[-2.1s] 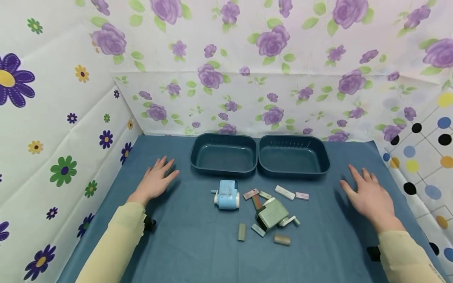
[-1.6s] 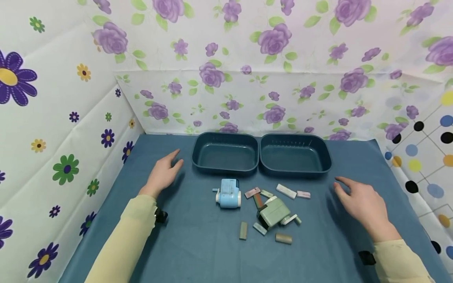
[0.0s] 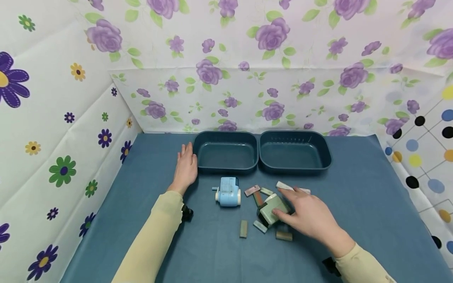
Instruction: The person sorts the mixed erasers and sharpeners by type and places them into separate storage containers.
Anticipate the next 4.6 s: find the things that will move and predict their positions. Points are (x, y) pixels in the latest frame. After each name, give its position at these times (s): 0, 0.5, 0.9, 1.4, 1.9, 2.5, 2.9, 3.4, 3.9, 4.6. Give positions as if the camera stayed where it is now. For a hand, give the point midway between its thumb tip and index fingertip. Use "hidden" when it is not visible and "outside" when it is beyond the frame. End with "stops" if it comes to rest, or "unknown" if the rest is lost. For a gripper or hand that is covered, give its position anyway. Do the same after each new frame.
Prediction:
right hand: (272, 199) (263, 203) stops

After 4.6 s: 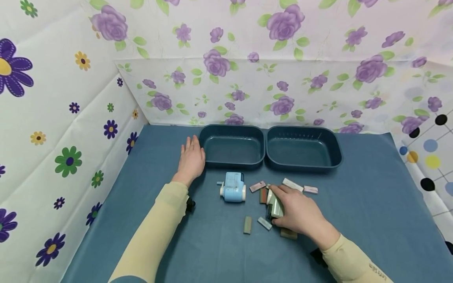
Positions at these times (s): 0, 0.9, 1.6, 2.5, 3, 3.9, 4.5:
green pencil sharpener: (276, 204) (273, 194) (264, 175) (244, 149) (238, 144) (225, 145) (218, 148)
right hand: (268, 202) (263, 191) (253, 172) (235, 148) (231, 141) (218, 144) (212, 147)

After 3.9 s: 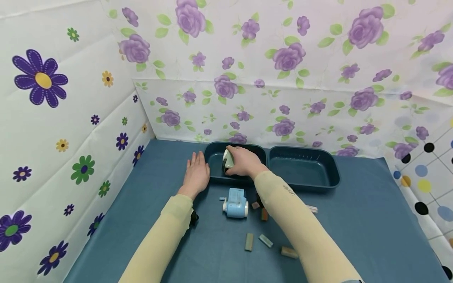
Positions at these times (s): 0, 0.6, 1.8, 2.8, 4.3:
green pencil sharpener: (229, 160) (222, 162) (215, 163) stops
right hand: (223, 159) (217, 161) (209, 162) (215, 161) (238, 183)

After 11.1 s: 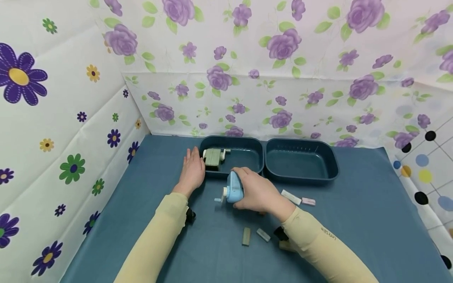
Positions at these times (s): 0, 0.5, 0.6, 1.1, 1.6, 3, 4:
blue pencil sharpener: (235, 188) (243, 155) (244, 153) (242, 158) (237, 159) stops
right hand: (230, 185) (238, 154) (238, 152) (238, 154) (233, 157) (242, 151) (322, 150)

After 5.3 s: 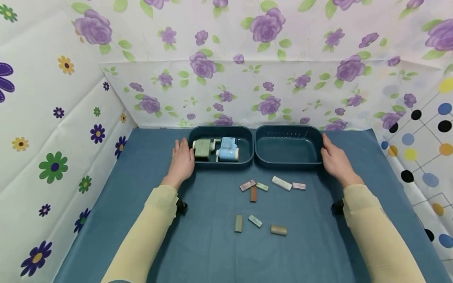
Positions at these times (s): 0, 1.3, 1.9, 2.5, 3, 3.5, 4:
gray-green eraser: (239, 223) (239, 223) (239, 223) (239, 222) (241, 216) (248, 200) (256, 163)
left hand: (188, 144) (232, 199) (243, 225) (241, 222) (244, 214) (250, 198) (257, 162)

